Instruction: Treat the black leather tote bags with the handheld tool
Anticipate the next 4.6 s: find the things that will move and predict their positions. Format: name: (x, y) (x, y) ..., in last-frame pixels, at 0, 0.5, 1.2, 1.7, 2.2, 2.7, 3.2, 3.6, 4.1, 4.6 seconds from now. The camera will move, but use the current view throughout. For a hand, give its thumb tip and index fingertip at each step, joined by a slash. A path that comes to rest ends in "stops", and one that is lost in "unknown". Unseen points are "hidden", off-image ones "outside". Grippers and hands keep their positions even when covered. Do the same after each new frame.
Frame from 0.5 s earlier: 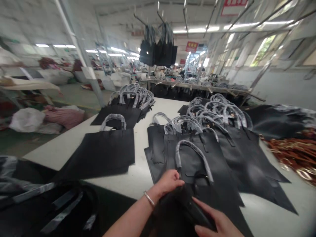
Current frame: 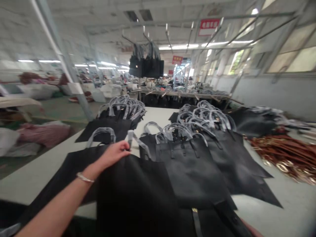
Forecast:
black handheld trimmer: hidden hidden (272, 229) (266, 221) (272, 223) (275, 217) (263, 197) (249, 208) (244, 191) (249, 198)
black leather tote bag: (136, 201) (158, 153) stops
black leather tote bag: (195, 178) (202, 177) (224, 177) (225, 172) (232, 183) (229, 189) (215, 186) (214, 189) (211, 188) (210, 192)
left hand: (130, 151)/(128, 150) (173, 166)/(171, 160) (212, 185)/(207, 168) (201, 162)/(196, 153) (210, 169)/(208, 170) (219, 184)/(216, 183) (219, 183)/(217, 183) (216, 177)/(215, 183) (213, 175)/(214, 183) (212, 173)/(214, 180)

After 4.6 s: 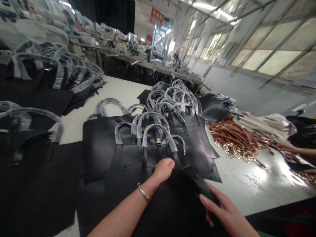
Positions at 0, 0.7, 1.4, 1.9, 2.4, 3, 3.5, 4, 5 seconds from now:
black handheld trimmer: (202, 189) (173, 190) (182, 176) (162, 183) (167, 188) (152, 200) (140, 194) (140, 188) (137, 184)
black leather tote bag: (165, 204) (149, 206) (151, 205) (153, 204) (155, 207) (160, 209) (153, 208) (152, 204) (153, 204)
left hand: (172, 163)/(174, 169) (139, 170)/(136, 165) (142, 170)/(139, 168) (144, 167)/(139, 172) (143, 168)/(138, 173) (125, 196)/(125, 186) (126, 198)/(129, 193) (127, 191)/(128, 184) (127, 186)/(130, 180)
right hand: (196, 192)/(196, 179) (168, 194)/(166, 181) (177, 178)/(181, 165) (159, 193)/(162, 175) (163, 198)/(166, 179) (152, 216)/(151, 189) (133, 208)/(137, 183) (136, 200)/(141, 177) (133, 200)/(136, 176)

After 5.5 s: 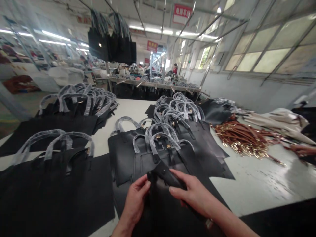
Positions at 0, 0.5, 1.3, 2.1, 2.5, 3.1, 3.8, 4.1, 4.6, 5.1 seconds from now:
black handheld trimmer: (173, 181) (241, 197) (209, 203) (199, 204) (187, 197) (182, 199) (180, 197) (172, 204) (162, 207) (179, 201)
black leather tote bag: (180, 204) (154, 199) (175, 228) (172, 231) (169, 227) (168, 228) (164, 228) (164, 230) (165, 229) (167, 229)
left hand: (152, 182)/(151, 174) (176, 150)/(175, 141) (182, 204)/(184, 193) (158, 203)/(160, 193) (156, 186)/(156, 182) (154, 181)/(155, 182) (154, 179)/(154, 187) (154, 180)/(152, 189) (153, 179)/(152, 188) (164, 200)/(165, 197)
right hand: (173, 189)/(169, 171) (243, 203)/(235, 186) (207, 207)/(199, 194) (199, 211)/(193, 193) (182, 201)/(177, 191) (179, 205)/(174, 196) (177, 205)/(172, 194) (169, 212)/(164, 197) (163, 218)/(157, 199) (183, 215)/(179, 191)

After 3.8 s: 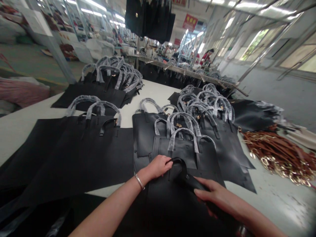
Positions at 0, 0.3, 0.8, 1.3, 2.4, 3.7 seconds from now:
black handheld trimmer: (197, 186) (188, 188) (179, 187) (198, 190) (211, 191) (217, 201)
black leather tote bag: (175, 204) (176, 206) (177, 206) (178, 202) (177, 208) (177, 214)
left hand: (173, 162)/(170, 169) (172, 162)/(169, 170) (172, 162)/(169, 169) (181, 183)/(181, 181) (185, 187)/(189, 194) (195, 206)/(190, 195)
right hand: (194, 191)/(188, 181) (186, 195)/(180, 180) (180, 197)/(174, 180) (203, 202)/(197, 180) (212, 203)/(205, 181) (221, 216)/(213, 195)

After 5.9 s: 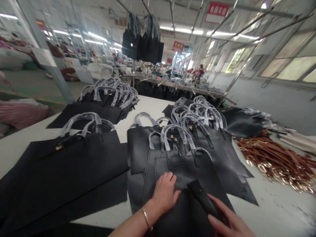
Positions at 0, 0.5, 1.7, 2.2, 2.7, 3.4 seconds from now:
black handheld trimmer: (206, 203) (192, 192) (168, 171) (176, 186) (171, 182) (165, 176)
black leather tote bag: (188, 191) (189, 203) (183, 194) (182, 187) (183, 182) (175, 192)
left hand: (180, 192)/(177, 180) (184, 218)/(183, 200) (179, 214)/(181, 199) (156, 174)/(158, 172) (157, 159)/(155, 162) (161, 206)/(162, 200)
right hand: (206, 210)/(203, 194) (188, 190)/(185, 183) (165, 171)/(166, 164) (178, 195)/(176, 182) unknown

